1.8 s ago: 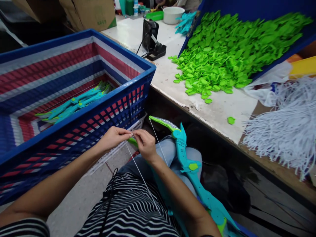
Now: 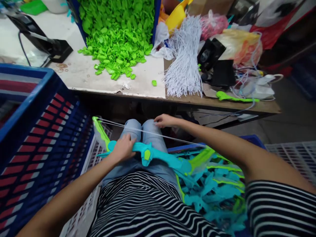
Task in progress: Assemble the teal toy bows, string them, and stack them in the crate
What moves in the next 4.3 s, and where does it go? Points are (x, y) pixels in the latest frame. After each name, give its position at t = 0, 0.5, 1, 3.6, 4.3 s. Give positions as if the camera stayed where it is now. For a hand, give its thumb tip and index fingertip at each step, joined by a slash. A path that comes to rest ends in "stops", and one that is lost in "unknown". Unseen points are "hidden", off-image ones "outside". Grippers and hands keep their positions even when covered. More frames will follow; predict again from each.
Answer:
teal toy bow: (147, 156) (146, 155) outside hidden hidden
teal toy bow: (149, 151) (136, 149) outside hidden hidden
white bowstring: (151, 134) (145, 124) hidden hidden hidden
left hand: (133, 152)/(135, 140) (130, 138)/(131, 137) outside unknown

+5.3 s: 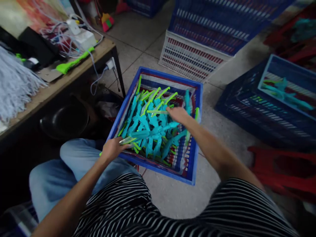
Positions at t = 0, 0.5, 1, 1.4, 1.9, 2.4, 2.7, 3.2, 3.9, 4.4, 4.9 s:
teal toy bow: (157, 134) (112, 169) (94, 183) (79, 195) stops
teal toy bow: (188, 109) (140, 108) (31, 195) (20, 193) (50, 171) (51, 172) (53, 170) (49, 173) (44, 177) (52, 172) (59, 167)
green plastic cap: outside outside outside outside outside (1, 125) outside outside (37, 179) (47, 174) (48, 167)
left hand: (128, 144)/(122, 145) (26, 233)/outside unknown
right hand: (170, 113)/(166, 112) (94, 118)/(95, 115) outside outside outside outside outside outside (41, 180)/(40, 179) (53, 176)/(41, 169) outside

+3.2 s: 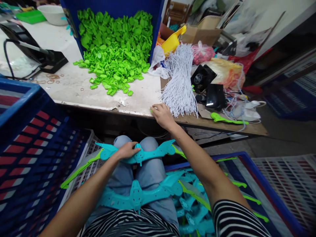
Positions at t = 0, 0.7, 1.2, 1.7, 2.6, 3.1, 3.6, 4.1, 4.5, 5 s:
teal toy bow: (136, 196) (136, 196) (136, 196) (136, 196) (136, 196) (136, 196) (136, 196) (136, 196) (138, 191) (138, 182)
green plastic cap: (152, 110) (138, 154) (137, 153) (139, 148) hidden hidden hidden hidden hidden hidden
green plastic cap: hidden hidden hidden (129, 93) (142, 137) (142, 156) (139, 153) (137, 150) stops
green plastic cap: hidden hidden hidden hidden hidden hidden hidden (125, 90) (142, 102) (145, 108)
left hand: (140, 148)/(139, 149) (142, 147)/(138, 151) (138, 149)/(139, 147) (136, 158)/(142, 148) (146, 145)/(136, 149) (145, 151)/(138, 153) (143, 157)/(139, 153) (134, 170)/(139, 162) (137, 186)/(138, 172) (135, 195)/(142, 174)
right hand: (152, 111)/(149, 108) (136, 156)/(135, 153) (136, 157)/(135, 143) (129, 95)/(129, 92) (141, 139)/(140, 132) (140, 159)/(141, 150) (138, 160)/(140, 146) (124, 93)/(125, 90) (142, 95)/(141, 98) (144, 110)/(143, 109)

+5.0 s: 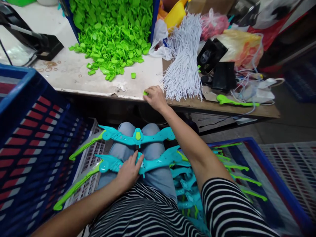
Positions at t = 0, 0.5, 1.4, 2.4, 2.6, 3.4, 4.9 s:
green plastic cap: (145, 94) (142, 168) hidden hidden hidden hidden hidden
green plastic cap: (133, 76) (133, 76) (133, 76) (143, 86) (143, 90) (135, 168) (136, 168)
left hand: (137, 176)/(143, 158) (145, 155)/(137, 163) (140, 172)/(143, 163) (138, 166)/(140, 149) unknown
right hand: (144, 96)/(143, 95) (143, 174)/(141, 168) (142, 141)/(138, 137) (143, 82)/(141, 82) (141, 94)/(139, 92) (134, 171)/(134, 167) (193, 95)/(193, 92)

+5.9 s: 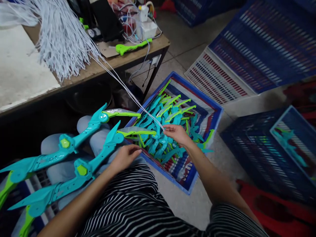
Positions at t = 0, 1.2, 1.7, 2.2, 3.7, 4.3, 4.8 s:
teal toy bow: (66, 144) (66, 144) (66, 144) (66, 144) (68, 143) (65, 143) (73, 139)
white bowstring: (127, 91) (126, 104) (140, 154) (129, 163) stops
white bowstring: (131, 92) (118, 84) (129, 91) (125, 99) (128, 120) (59, 157) (19, 172)
left hand: (141, 150)/(143, 151) (155, 136)/(154, 139) (119, 165)/(116, 173) (69, 179)/(68, 175) (118, 120)/(119, 123) outside outside
right hand: (163, 132)/(160, 128) (157, 136)/(155, 137) (157, 137)/(158, 139) (158, 130)/(159, 132) (139, 119)/(140, 107) (118, 110)/(117, 106) (53, 156)/(45, 155)

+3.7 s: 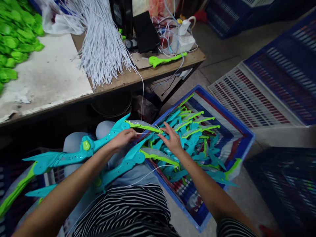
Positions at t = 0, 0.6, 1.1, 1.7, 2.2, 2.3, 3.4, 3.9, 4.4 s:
teal toy bow: (87, 147) (79, 150) (86, 143) (81, 146) (79, 148) (79, 148) (61, 162) (91, 142) (109, 136)
white bowstring: (147, 134) (83, 172) (45, 183) (46, 177) (34, 186) (32, 187) (5, 214) (57, 180) (88, 160)
left hand: (138, 133)/(138, 136) outside/(17, 190) outside outside outside outside outside outside outside
right hand: (158, 134)/(161, 122) (140, 123)/(139, 117) (72, 157)/(65, 154) (70, 154)/(71, 148) (69, 155)/(70, 148) (68, 156)/(70, 148) outside outside outside

